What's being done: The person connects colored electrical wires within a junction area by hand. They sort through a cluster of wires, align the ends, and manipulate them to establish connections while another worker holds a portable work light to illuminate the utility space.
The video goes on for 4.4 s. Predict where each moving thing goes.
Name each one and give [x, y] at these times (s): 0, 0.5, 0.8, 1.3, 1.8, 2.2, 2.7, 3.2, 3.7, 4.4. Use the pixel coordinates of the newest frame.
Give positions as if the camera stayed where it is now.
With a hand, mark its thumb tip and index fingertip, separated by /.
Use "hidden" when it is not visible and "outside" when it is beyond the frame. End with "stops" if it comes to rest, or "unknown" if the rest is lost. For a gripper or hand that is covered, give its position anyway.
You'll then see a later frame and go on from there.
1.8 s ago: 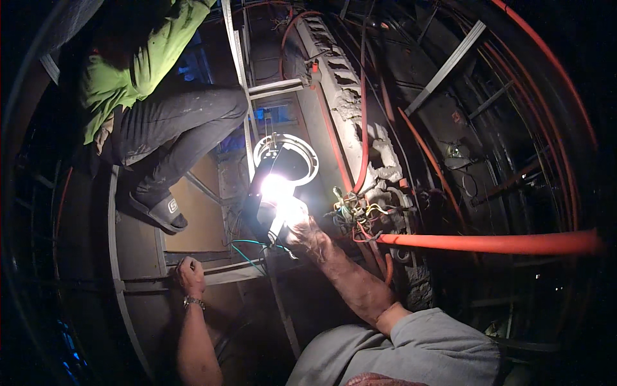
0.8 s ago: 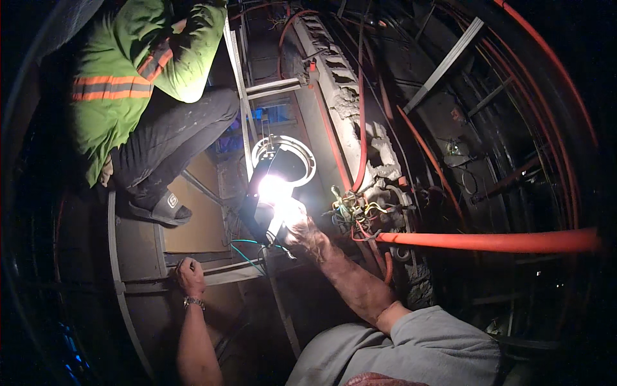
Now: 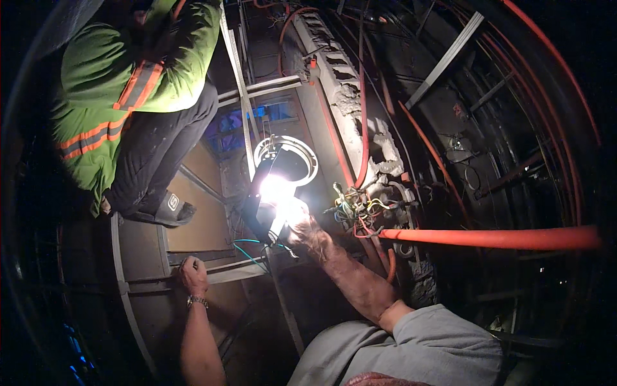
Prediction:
portable work light with white ring frame: [278, 189] [277, 192] [277, 195] [270, 202] [273, 204] [275, 205] [269, 216] stops
right hand: [307, 234]/[289, 232] [303, 238]/[288, 233] [301, 243]/[289, 236] [287, 241]/[283, 233] [274, 239]/[274, 231] [274, 239]/[274, 231] [279, 240]/[279, 231] [276, 237]/[273, 229] [272, 224]/[267, 218] [280, 220]/[273, 214]

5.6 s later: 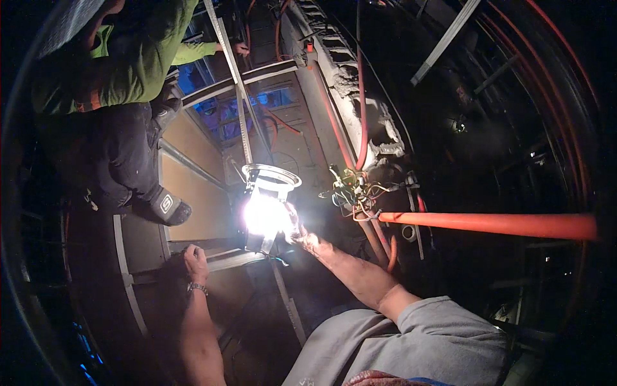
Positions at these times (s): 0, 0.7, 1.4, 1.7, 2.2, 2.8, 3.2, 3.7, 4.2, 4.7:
portable work light with white ring frame: [266, 209] [267, 209] [265, 211] [266, 211] [265, 211] [266, 211] [265, 211] [266, 209] [256, 131] [243, 128]
right hand: [276, 208]/[269, 204] [274, 207]/[269, 204] [274, 208]/[270, 206] [273, 208]/[270, 206] [273, 209]/[271, 207] [274, 208]/[272, 208] [274, 207]/[272, 207] [274, 206]/[273, 207] [261, 168]/[263, 169] [257, 163]/[259, 165]

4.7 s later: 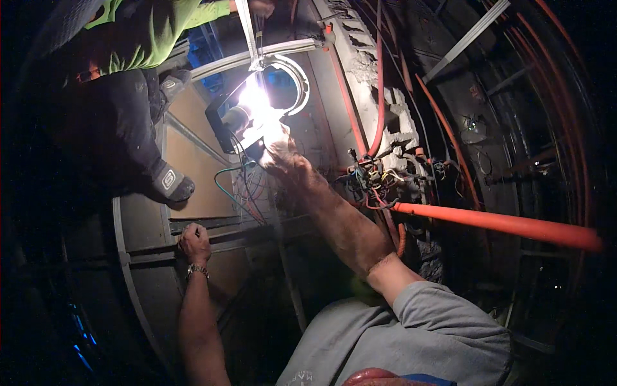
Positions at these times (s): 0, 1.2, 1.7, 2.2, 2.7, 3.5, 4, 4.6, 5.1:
portable work light with white ring frame: [257, 103] [264, 111] [262, 105] [257, 140] stops
right hand: [268, 141]/[270, 143] [257, 145]/[259, 150] [249, 142]/[258, 151] [246, 212]/[238, 212] [353, 242]/[350, 237] [373, 257]/[370, 254] [373, 253]/[370, 248] [364, 218]/[364, 208] [366, 221]/[368, 210]

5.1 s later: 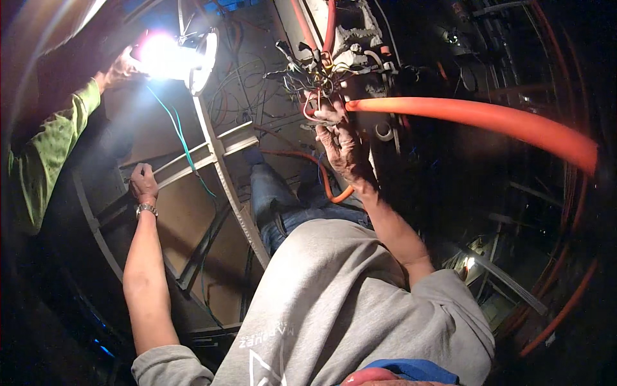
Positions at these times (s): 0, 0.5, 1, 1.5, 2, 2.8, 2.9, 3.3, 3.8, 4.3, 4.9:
right hand: [317, 127]/[317, 114] [323, 98]/[312, 93] [307, 111]/[307, 107] [315, 104]/[311, 105] [335, 90]/[321, 107] [309, 119]/[306, 114] [307, 120]/[303, 114] [316, 118]/[310, 117] [320, 123]/[314, 118] [252, 279]/[223, 272] [251, 301]/[223, 297]

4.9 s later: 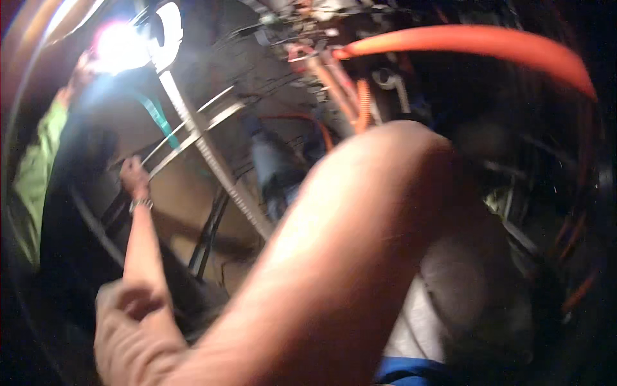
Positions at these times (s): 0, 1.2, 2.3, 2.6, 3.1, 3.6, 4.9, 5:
left hand: [133, 157]/[135, 163] [133, 155]/[136, 155] [133, 158]/[136, 160] [133, 158]/[136, 160] [133, 158]/[136, 160] [133, 161]/[133, 163] [300, 115]/[295, 98] [292, 90]/[288, 76]
right hand: [244, 299]/[214, 299] [255, 184]/[241, 177] [334, 87]/[325, 64] [333, 87]/[325, 68] [331, 87]/[320, 66] [331, 83]/[328, 77] [332, 88]/[330, 83] [332, 88]/[330, 83]

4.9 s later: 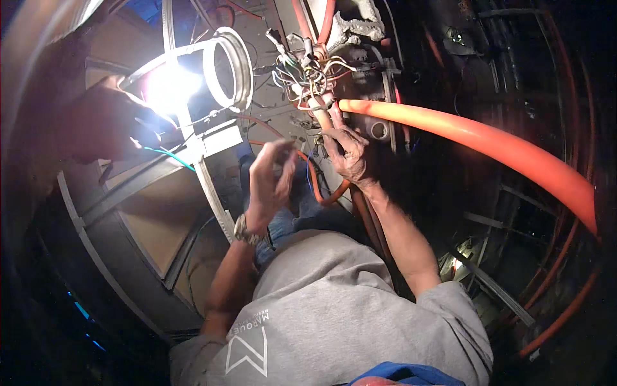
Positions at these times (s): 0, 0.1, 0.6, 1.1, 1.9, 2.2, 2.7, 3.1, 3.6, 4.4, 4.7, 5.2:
left hand: [296, 156]/[294, 140] [294, 131]/[292, 117] [301, 85]/[298, 72] [301, 79]/[297, 90] [299, 86]/[302, 84] [302, 84]/[301, 89] [306, 91]/[303, 89] [307, 91]/[305, 87] [304, 116]/[298, 103] [312, 152]/[310, 136] [308, 156]/[308, 139] [299, 163]/[300, 155]

